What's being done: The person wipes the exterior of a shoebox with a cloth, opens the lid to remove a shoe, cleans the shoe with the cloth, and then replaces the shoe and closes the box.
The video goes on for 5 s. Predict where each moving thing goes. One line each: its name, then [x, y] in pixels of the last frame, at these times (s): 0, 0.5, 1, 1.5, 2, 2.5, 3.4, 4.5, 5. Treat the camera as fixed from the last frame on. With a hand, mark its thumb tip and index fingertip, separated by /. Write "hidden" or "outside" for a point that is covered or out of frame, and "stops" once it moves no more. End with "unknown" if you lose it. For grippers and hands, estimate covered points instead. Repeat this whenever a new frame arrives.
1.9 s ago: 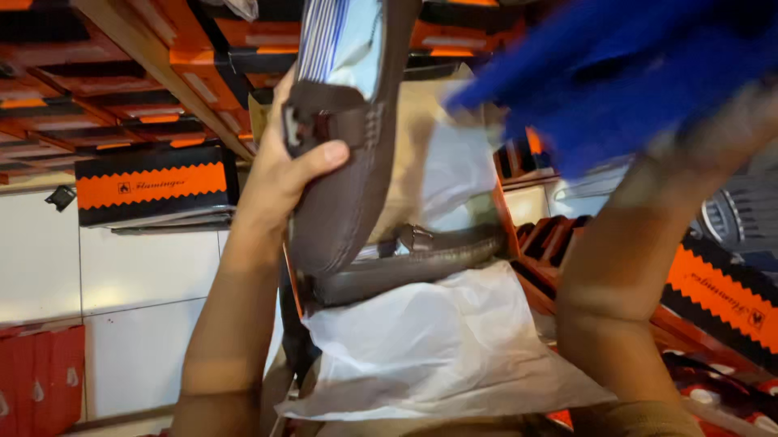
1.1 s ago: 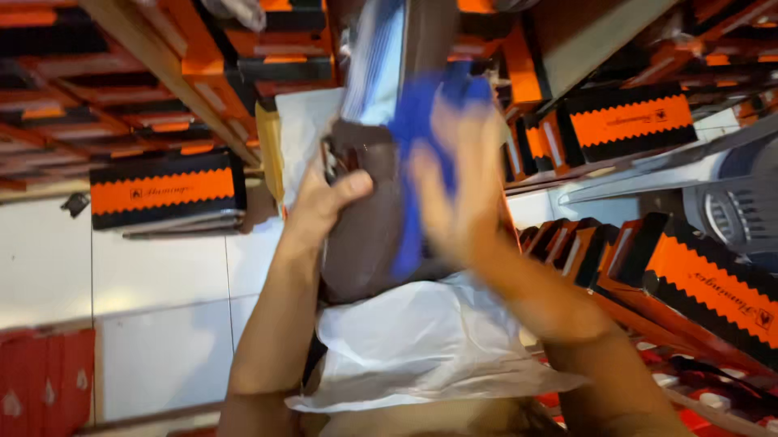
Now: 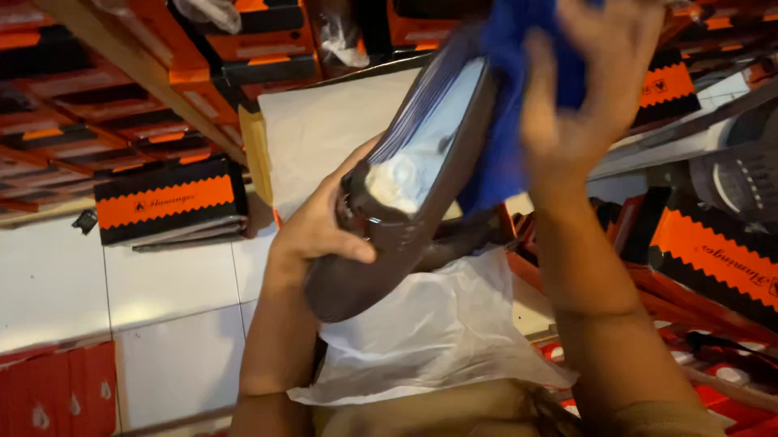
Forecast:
brown leather loafer: [401, 182] [401, 163] [385, 152] [413, 198] [419, 237] [379, 139] [385, 159] [427, 204] [422, 216]
blue cloth: [523, 103] [397, 260] [406, 258] [472, 189] [549, 162] [510, 205] [401, 262] [434, 181] [458, 139]
left hand: [386, 274]/[393, 141] [372, 247]/[363, 150] [355, 216]/[360, 150] [376, 284]/[396, 159] [372, 307]/[419, 186] [321, 190]/[317, 138] [384, 203]/[383, 184] [432, 228]/[403, 126] [434, 226]/[409, 139]
right hand: [521, 61]/[539, 41] [410, 277]/[406, 280] [406, 266]/[402, 261] [471, 204]/[484, 201] [552, 165]/[545, 101] [489, 255]/[563, 214] [385, 318]/[380, 298] [423, 219]/[411, 178] [448, 139]/[449, 105]

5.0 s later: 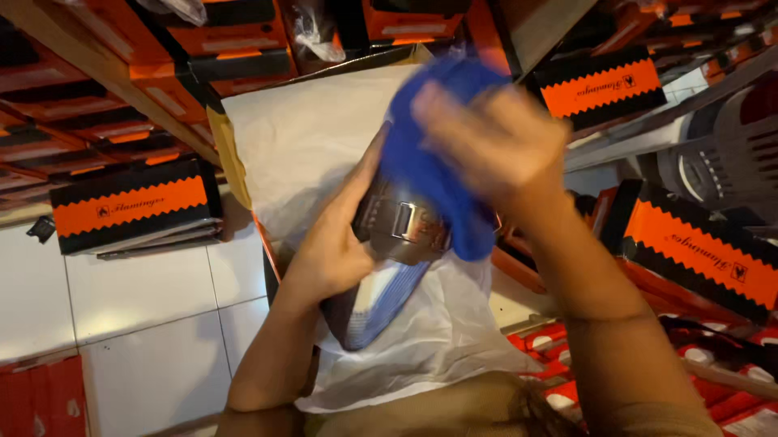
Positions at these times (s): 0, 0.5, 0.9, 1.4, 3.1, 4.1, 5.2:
brown leather loafer: [405, 225] [401, 224] [372, 176] [313, 160] [242, 146] [423, 122] [365, 161]
brown leather loafer: [446, 239] [446, 239] [446, 239] [446, 239] [446, 239] [446, 239] [367, 254]
blue cloth: [440, 146] [474, 140] [588, 187] [455, 202] hidden hidden hidden
left hand: [417, 234]/[390, 145] [428, 244]/[393, 138] [389, 195]/[323, 109] [350, 195]/[260, 108] [267, 168]/[133, 128] [385, 241]/[332, 131] [388, 310]/[384, 318]
right hand: [429, 145]/[430, 111] [518, 137]/[521, 99] [673, 206]/[657, 186] [483, 206]/[492, 184] unknown

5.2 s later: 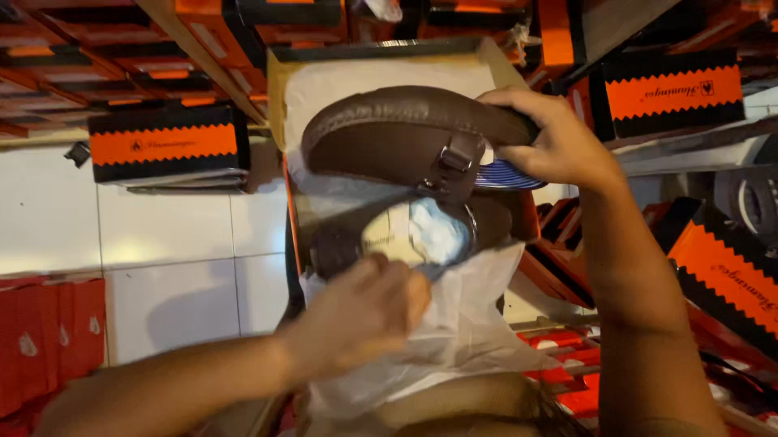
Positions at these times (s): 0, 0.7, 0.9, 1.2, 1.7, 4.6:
brown leather loafer: [419, 136] [401, 175] [399, 173] [403, 170] [449, 177] [449, 177]
brown leather loafer: [407, 237] [474, 306] [474, 310] [477, 294] [472, 110] [354, 111]
left hand: [418, 297]/[411, 303] [455, 352]/[442, 359] [447, 342]/[444, 350] [434, 329]/[437, 329] [409, 198]/[395, 187] [344, 153]/[338, 102]
right hand: [502, 152]/[478, 114] [468, 196]/[444, 160] [469, 191]/[447, 152] [451, 198]/[454, 135] [651, 164]/[614, 49] unknown

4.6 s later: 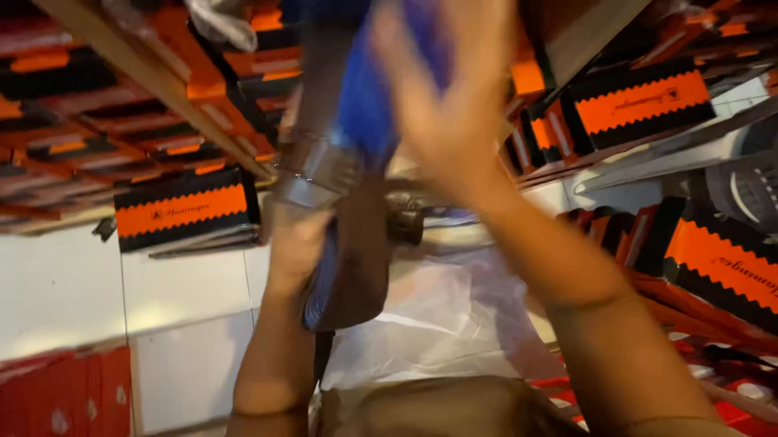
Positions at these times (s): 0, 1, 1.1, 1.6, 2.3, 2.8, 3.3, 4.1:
brown leather loafer: [340, 164] [419, 192] [422, 215] [434, 187] [416, 190] [391, 136] [309, 134] [309, 135]
blue cloth: hidden [440, 67] [380, 147] [543, 36] [399, 166] [575, 17] [464, 244] [368, 138]
left hand: [338, 199]/[329, 157] [422, 222]/[377, 138] [423, 227]/[379, 149] [430, 258]/[385, 131] [416, 258]/[405, 178] [410, 245]/[352, 125] [303, 182]/[269, 155] [284, 191]/[295, 147]

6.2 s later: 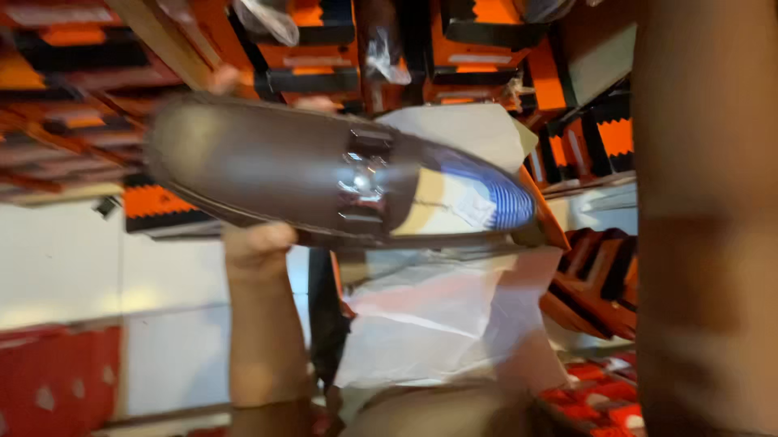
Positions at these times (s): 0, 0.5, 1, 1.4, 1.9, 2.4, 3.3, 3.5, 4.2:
brown leather loafer: [340, 176] [345, 154] [419, 266] [438, 280] [465, 209] [429, 258] [437, 226] [436, 226] [432, 261]
left hand: [289, 239]/[254, 145] [290, 187]/[281, 131] [454, 117]/[484, 149] [498, 127]/[504, 184] [427, 302]/[432, 257] [386, 336]/[431, 297] [453, 317]/[426, 284] [424, 337]/[396, 306] [398, 238]/[405, 224]

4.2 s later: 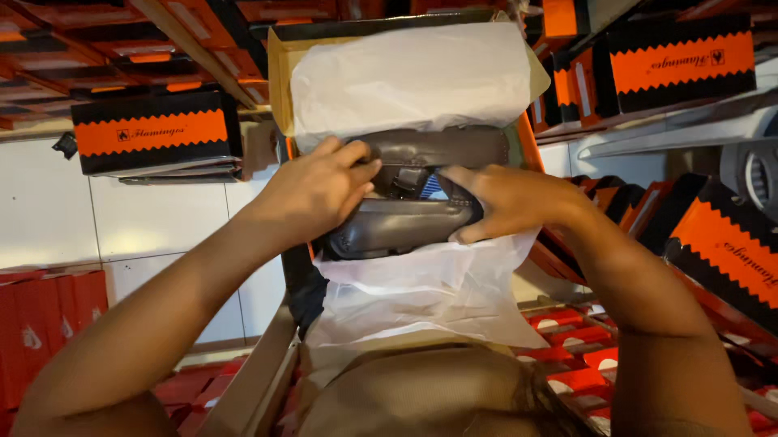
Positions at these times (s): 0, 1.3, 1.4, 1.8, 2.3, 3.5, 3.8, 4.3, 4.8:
brown leather loafer: [407, 222] [413, 216] [424, 214] [424, 214] hidden hidden hidden hidden hidden
white tissue paper sheet: [423, 291] [423, 291] [423, 291] [443, 290] [441, 174] [423, 200] [419, 196] [421, 197] [417, 202]
left hand: [369, 197]/[378, 180] [364, 242]/[369, 183] [328, 286]/[360, 201] [337, 349]/[342, 335] [323, 118]/[298, 109] [403, 202]/[376, 161] [397, 200]/[376, 157] [395, 200]/[386, 157] [385, 191]/[346, 169]
right hand: [459, 254]/[446, 196] [459, 217]/[460, 182] [521, 220]/[514, 186] [518, 294]/[511, 293] [697, 208]/[604, 148] [445, 180]/[444, 150] [441, 178]/[442, 154] [454, 165]/[449, 149] [434, 181]/[425, 149]

